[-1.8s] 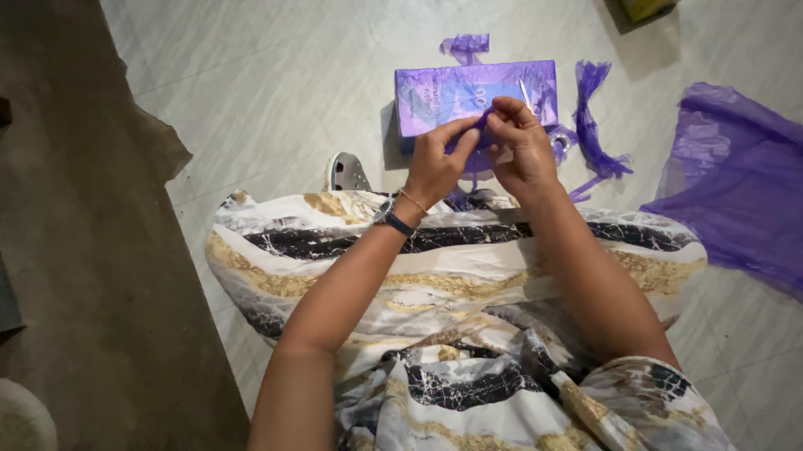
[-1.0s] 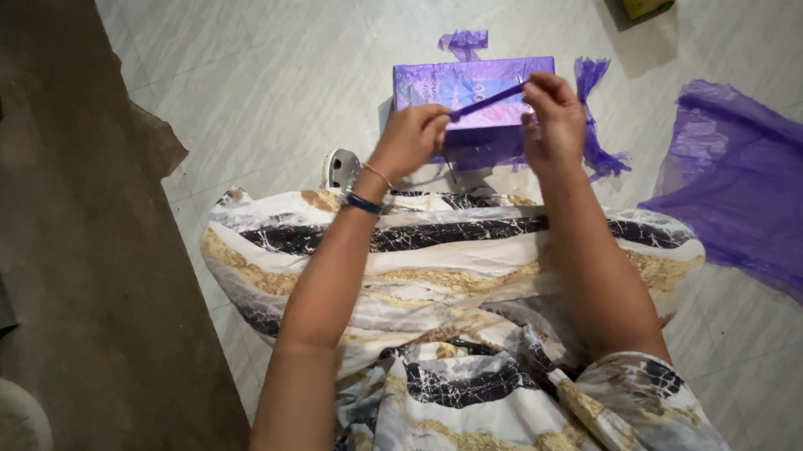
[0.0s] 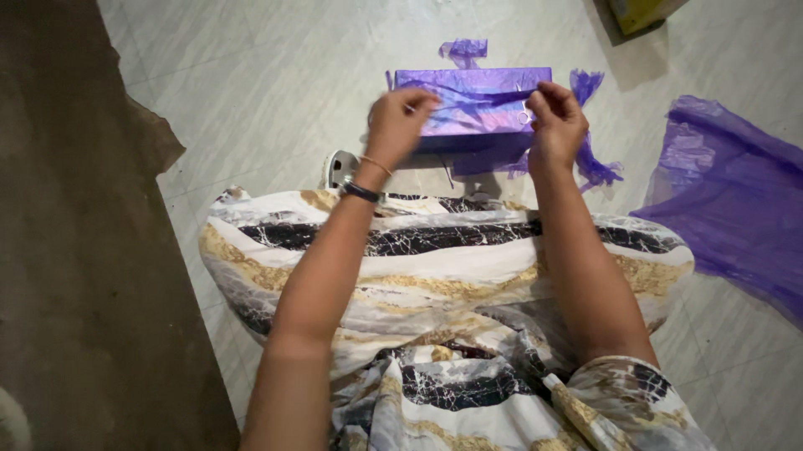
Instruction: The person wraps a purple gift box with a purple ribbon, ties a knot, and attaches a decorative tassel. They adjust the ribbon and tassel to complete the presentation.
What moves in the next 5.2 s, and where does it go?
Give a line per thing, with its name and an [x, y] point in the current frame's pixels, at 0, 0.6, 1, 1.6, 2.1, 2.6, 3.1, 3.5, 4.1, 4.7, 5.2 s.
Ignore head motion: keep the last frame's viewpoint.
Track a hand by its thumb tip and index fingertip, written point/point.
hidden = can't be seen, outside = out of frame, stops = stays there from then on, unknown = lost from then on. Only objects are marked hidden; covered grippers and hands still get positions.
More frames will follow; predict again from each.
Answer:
thin purple ribbon strip: [482, 98] [457, 103] [453, 109] [441, 116] [434, 133] [436, 159] [443, 143] [464, 143] [475, 136] [453, 133] [454, 163]
left hand: [433, 102]/[437, 99] [465, 116]/[476, 124] [469, 128]/[460, 140] [450, 142]/[439, 146] [434, 163]/[433, 171] [431, 160]/[428, 167] [437, 158]/[435, 166] [459, 147]/[465, 141] [469, 149]/[472, 151] [452, 147]/[447, 153] [445, 161]/[445, 170]
right hand: [533, 96]/[541, 85] [481, 137]/[483, 136] [478, 146]/[477, 146] [470, 152]/[468, 151] [454, 176]/[453, 173] [457, 175]/[447, 171] [458, 172]/[455, 166] [480, 157]/[474, 154] [479, 161]/[480, 154] [468, 162]/[462, 164] [468, 162]/[462, 163]

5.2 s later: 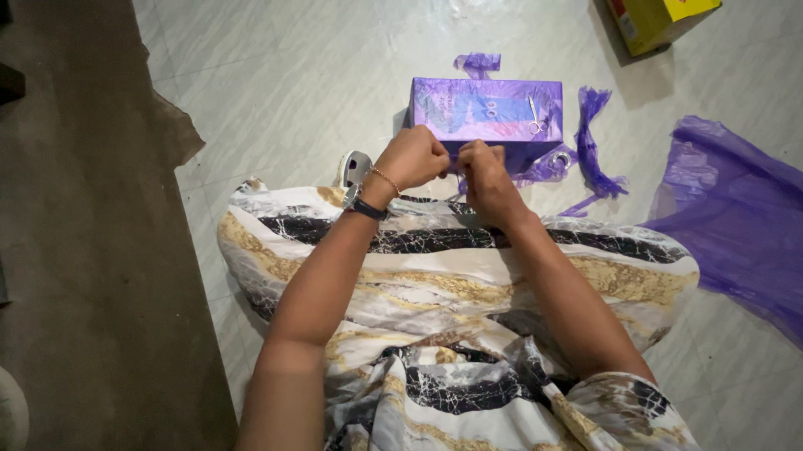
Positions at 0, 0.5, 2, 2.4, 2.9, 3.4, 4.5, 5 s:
thin purple ribbon strip: [453, 163] [471, 143] [485, 132] [481, 130] [476, 129] [478, 130] [479, 123] [471, 127]
left hand: [445, 160]/[444, 170] [464, 138]/[465, 134] [479, 133]/[479, 126] [476, 133]/[478, 125] [469, 133]/[470, 128] [470, 130]/[471, 129] [473, 128]/[471, 127] [463, 122]/[464, 124]
right hand: [467, 162]/[461, 163] [483, 146]/[485, 143] [490, 133]/[490, 126] [488, 132]/[486, 133] [480, 134]/[481, 127] [487, 132]/[483, 133] [486, 130]/[484, 130] [477, 132]/[473, 131]

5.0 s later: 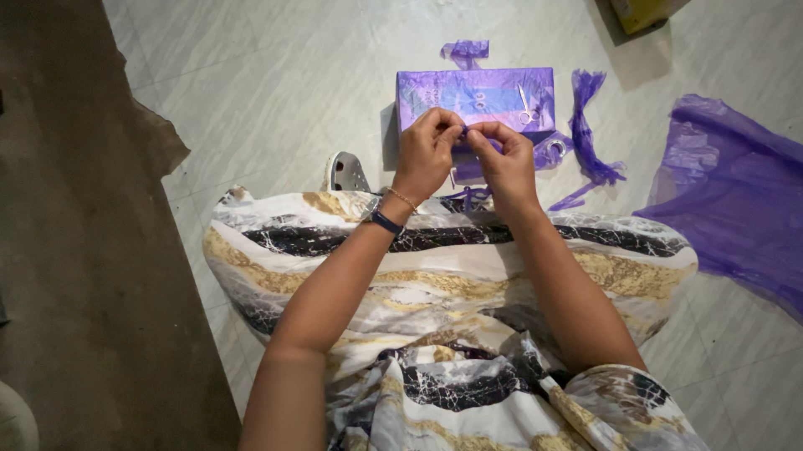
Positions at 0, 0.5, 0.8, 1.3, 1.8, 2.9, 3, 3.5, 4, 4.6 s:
thin purple ribbon strip: [465, 130] [460, 136] [470, 130] [468, 127] [457, 136] [457, 133] [453, 130] [464, 121] [474, 111] [478, 109]
small silver scissors: [524, 106] [524, 106] [524, 106] [524, 106] [524, 106] [524, 106] [524, 106] [528, 96] [562, 130] [569, 130]
left hand: [457, 125]/[458, 128] [454, 125]/[452, 129] [464, 128]/[463, 120] [467, 135]/[471, 128] [451, 122]/[460, 120] [447, 116]/[460, 115] [439, 113]/[449, 112] [446, 104]/[450, 94] [466, 95]/[465, 82] [473, 99]/[476, 100]
right hand: [472, 135]/[468, 134] [469, 139]/[465, 141] [480, 135]/[476, 140] [480, 134]/[484, 144] [464, 142]/[473, 155] [462, 139]/[465, 149] [475, 140]/[470, 149] [531, 101]/[538, 96] [567, 117]/[568, 118] [488, 123]/[491, 116]

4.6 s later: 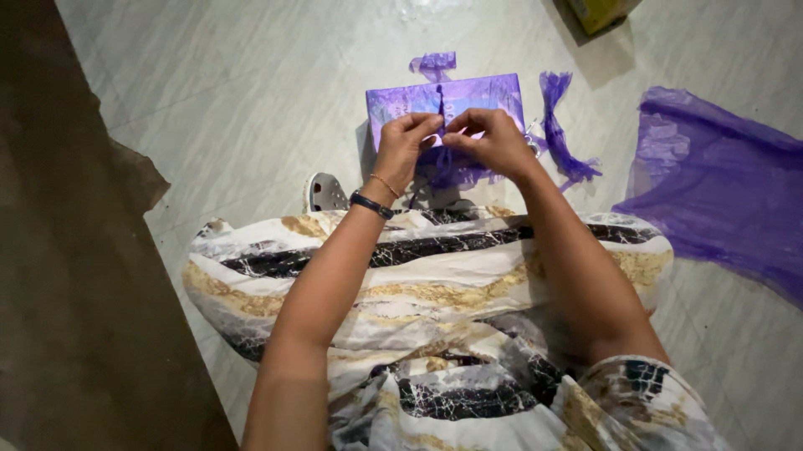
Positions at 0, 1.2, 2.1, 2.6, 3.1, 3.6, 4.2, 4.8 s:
thin purple ribbon strip: [442, 129] [452, 121] [446, 138] [442, 143] [443, 150] [446, 146] [460, 110] [432, 144]
left hand: [436, 120]/[439, 121] [416, 133]/[422, 138] [432, 146]/[433, 142] [436, 143]/[435, 144] [437, 150]/[436, 152] [434, 149]/[425, 148] [425, 125]/[420, 124] [406, 126]/[422, 132]
right hand: [452, 142]/[455, 135] [499, 115]/[486, 116] [457, 138]/[463, 143] [449, 145]/[447, 123] [451, 142]/[456, 140] [459, 135]/[463, 135] [468, 117]/[465, 125] [437, 161]/[446, 141]

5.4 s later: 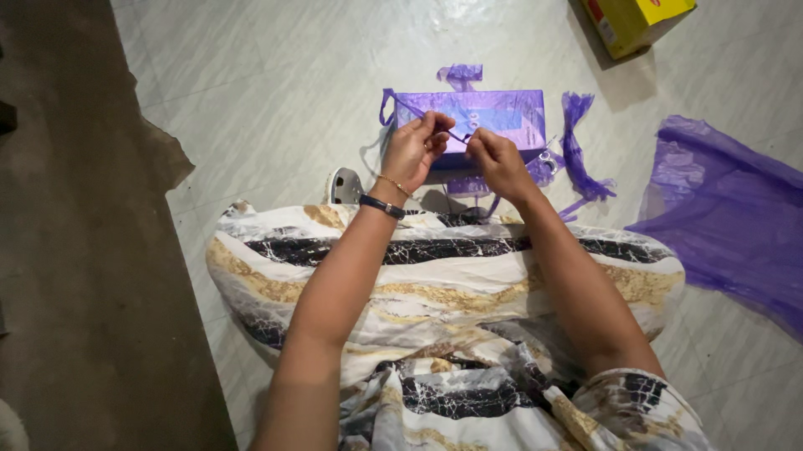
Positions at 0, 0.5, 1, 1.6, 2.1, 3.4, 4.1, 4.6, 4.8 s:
purple wrapped gift box: [469, 127] [469, 127] [469, 127] [469, 127] [501, 53] [484, 86] [525, 121] [487, 114] [481, 109]
thin purple ribbon strip: [457, 137] [463, 120] [474, 92] [472, 93] [471, 96] [454, 107] [409, 76] [428, 72] [467, 82]
left hand: [428, 115]/[442, 123] [429, 80]/[440, 89] [456, 53]/[453, 52] [467, 47]/[454, 45] [470, 50]/[461, 44] [435, 64]/[430, 76] [426, 106]/[429, 110] [420, 107]/[434, 89] [419, 110]/[430, 107]
right hand: [470, 139]/[471, 154] [492, 134]/[491, 154] [503, 135]/[496, 140] [478, 143]/[479, 143] [474, 140]/[471, 140] [490, 125]/[481, 120] [514, 91]/[522, 70] [515, 115]/[502, 104] [516, 115]/[499, 108]

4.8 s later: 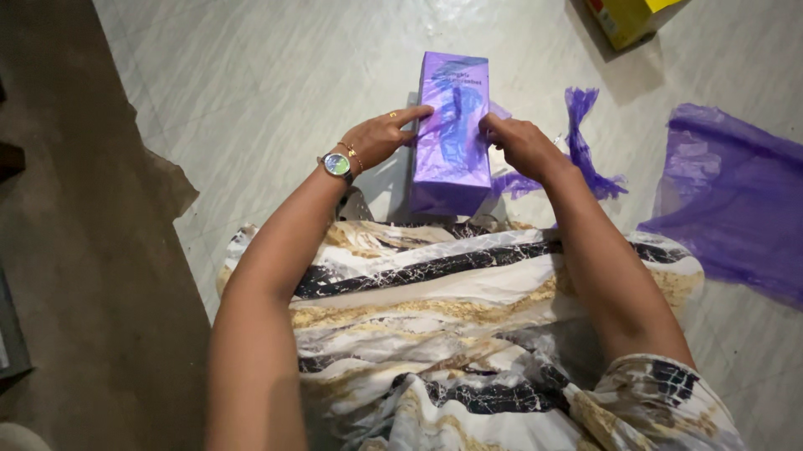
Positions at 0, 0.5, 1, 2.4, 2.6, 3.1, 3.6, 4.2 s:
thin purple ribbon strip: [453, 110] [442, 138] [413, 129] [399, 137] [403, 137] [435, 84] [450, 89] [457, 97]
left hand: [412, 138]/[422, 135] [414, 142]/[419, 128] [393, 139]/[394, 141] [366, 107]/[377, 111] [378, 106]/[387, 111] [427, 104]/[432, 99] [442, 100]/[437, 94] [449, 105]/[443, 102]
right hand: [501, 136]/[485, 131] [499, 139]/[485, 137] [505, 125]/[505, 122] [537, 101]/[532, 103] [523, 99]/[520, 102] [494, 94]/[475, 92] [479, 110]/[477, 104] [474, 114]/[473, 111]

